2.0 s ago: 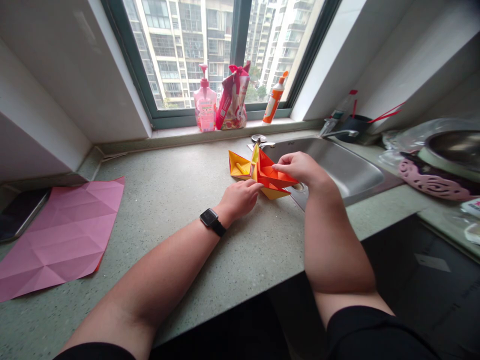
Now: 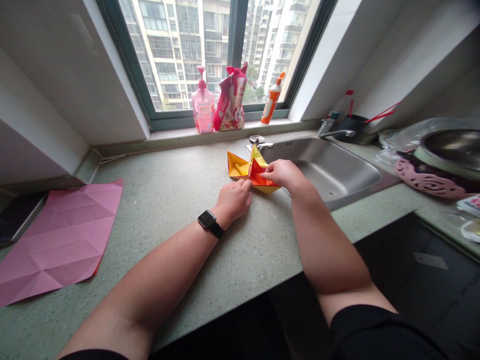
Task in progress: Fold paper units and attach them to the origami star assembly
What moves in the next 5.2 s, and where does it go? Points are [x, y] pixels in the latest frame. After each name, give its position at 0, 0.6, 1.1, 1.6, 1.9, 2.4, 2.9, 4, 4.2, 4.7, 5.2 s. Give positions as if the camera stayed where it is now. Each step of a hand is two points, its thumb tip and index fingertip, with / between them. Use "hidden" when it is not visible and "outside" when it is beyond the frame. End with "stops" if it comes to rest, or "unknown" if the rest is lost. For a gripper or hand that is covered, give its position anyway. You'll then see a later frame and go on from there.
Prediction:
pink creased paper sheet: [63, 237] [63, 237] [63, 237] [63, 237] [55, 236] [58, 228] [96, 212] [182, 217] [178, 216] [181, 217] [186, 214]
left hand: [249, 194]/[250, 190] [253, 190]/[250, 193] [210, 142]/[202, 173] [99, 217]/[83, 232] [92, 285]/[84, 265] [56, 263]/[55, 268] [130, 227]/[132, 229] [212, 288]/[225, 250] [213, 291]/[224, 250] [214, 297]/[225, 248] [213, 291]/[225, 249]
right hand: [263, 178]/[266, 182] [267, 150]/[267, 161] [229, 174]/[221, 169] [196, 211]/[187, 198] [196, 209]/[189, 198] [197, 210]/[191, 201] [202, 196]/[196, 181] [197, 219]/[185, 218] [192, 220]/[178, 216] [152, 206]/[142, 192] [181, 165]/[182, 156]

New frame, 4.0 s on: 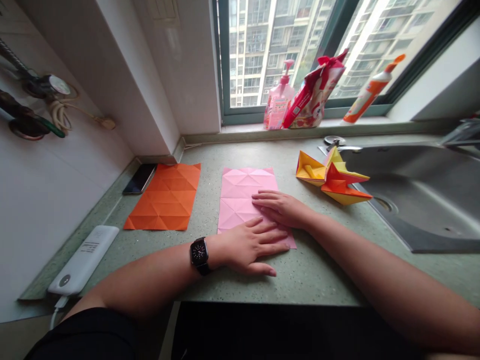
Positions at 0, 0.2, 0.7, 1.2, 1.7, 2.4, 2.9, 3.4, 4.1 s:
left hand: [276, 276]/[290, 248] [276, 279]/[289, 247] [277, 285]/[291, 246] [277, 280]/[289, 247] [277, 278]/[289, 247] [276, 277]/[287, 248] [251, 210]/[253, 193] [260, 233]/[269, 216] [250, 245]/[261, 222]
right hand: [261, 211]/[250, 207] [256, 211]/[244, 203] [219, 189]/[212, 176] [248, 158]/[248, 150] [238, 196]/[231, 183] [248, 190]/[241, 184] [251, 187]/[241, 182] stops

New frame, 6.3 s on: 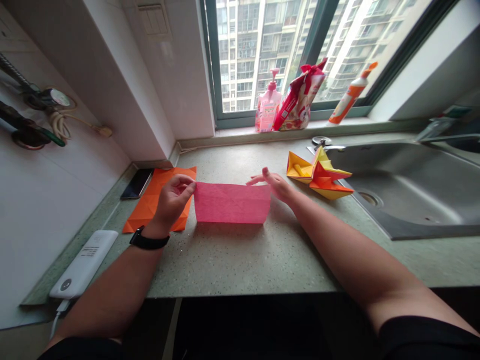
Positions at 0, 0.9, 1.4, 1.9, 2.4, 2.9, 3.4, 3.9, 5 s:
left hand: [198, 184]/[192, 186] [227, 210]/[230, 196] [229, 207]/[229, 194] [233, 208]/[232, 191] [236, 214]/[234, 193] [236, 214]/[233, 193] [239, 214]/[234, 191] [214, 220]/[210, 189] [233, 222]/[228, 204]
right hand: [262, 168]/[249, 188] [253, 185]/[246, 179] [232, 207]/[229, 191] [232, 216]/[231, 190] [244, 218]/[237, 187] [259, 198]/[251, 175] [240, 216]/[231, 194] [241, 215]/[232, 195] [249, 192]/[241, 191]

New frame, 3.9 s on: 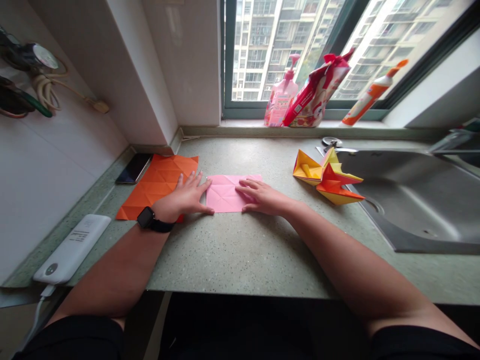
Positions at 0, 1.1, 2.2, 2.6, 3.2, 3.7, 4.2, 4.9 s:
pink creased paper sheet: [233, 193] [236, 190] [236, 192] [236, 191] [241, 176] [243, 188] [245, 193] [244, 198]
left hand: [212, 213]/[211, 181] [233, 218]/[229, 198] [224, 207]/[223, 195] [224, 203]/[223, 202] [216, 184]/[225, 180] [218, 173]/[212, 185] [219, 179]/[215, 179] [225, 181]/[224, 183]
right hand: [241, 211]/[233, 190] [252, 188]/[243, 186] [258, 190]/[247, 193] [259, 190]/[246, 191] [253, 182]/[249, 182] [261, 174]/[258, 178] [257, 179]/[258, 181] [258, 182]/[258, 184]

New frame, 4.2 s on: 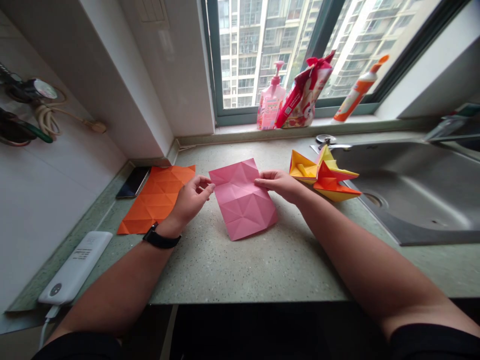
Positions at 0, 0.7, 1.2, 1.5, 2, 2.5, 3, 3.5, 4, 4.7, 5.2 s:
pink creased paper sheet: [242, 198] [241, 203] [237, 209] [235, 207] [242, 183] [237, 196] [238, 191] stops
left hand: [215, 186]/[211, 186] [221, 188]/[220, 190] [227, 197]/[229, 192] [225, 194]/[229, 191] [219, 192]/[217, 193] [221, 211]/[225, 211] [222, 202]/[220, 199] [221, 201]/[222, 187] [228, 205]/[231, 196] stops
right hand: [252, 184]/[254, 185] [254, 186]/[254, 188] [248, 194]/[251, 197] [248, 191]/[253, 194] [259, 178]/[257, 174] [253, 202]/[244, 200] [251, 198]/[248, 187] [250, 196]/[248, 174] [243, 204]/[236, 199] [242, 213]/[234, 206] [266, 192]/[265, 194]

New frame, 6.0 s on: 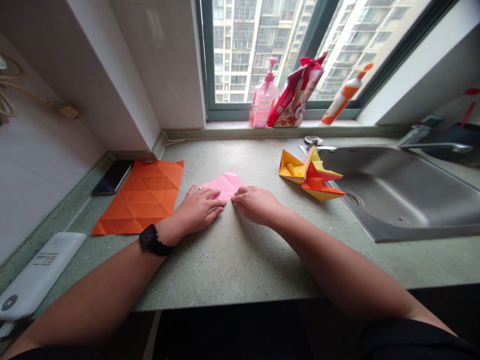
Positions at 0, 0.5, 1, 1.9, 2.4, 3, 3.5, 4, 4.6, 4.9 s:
pink creased paper sheet: [225, 187] [221, 188] [221, 189] [221, 190] [220, 189] [221, 187] [207, 181] [216, 189] [217, 191] [217, 194]
left hand: [220, 210]/[226, 207] [214, 216]/[214, 219] [211, 215]/[211, 219] [203, 190]/[205, 183] [201, 188]/[206, 186] [202, 190]/[206, 185] [216, 206]/[229, 199] [212, 204]/[216, 204] [213, 208]/[218, 213] [216, 213]/[219, 212]
right hand: [235, 202]/[233, 208] [226, 210]/[221, 207] [248, 196]/[243, 199] [239, 197]/[237, 201] [239, 197]/[236, 201] [239, 196]/[234, 197] [235, 192]/[226, 169] [237, 205]/[226, 208] [240, 202]/[229, 197] [238, 201]/[228, 191]

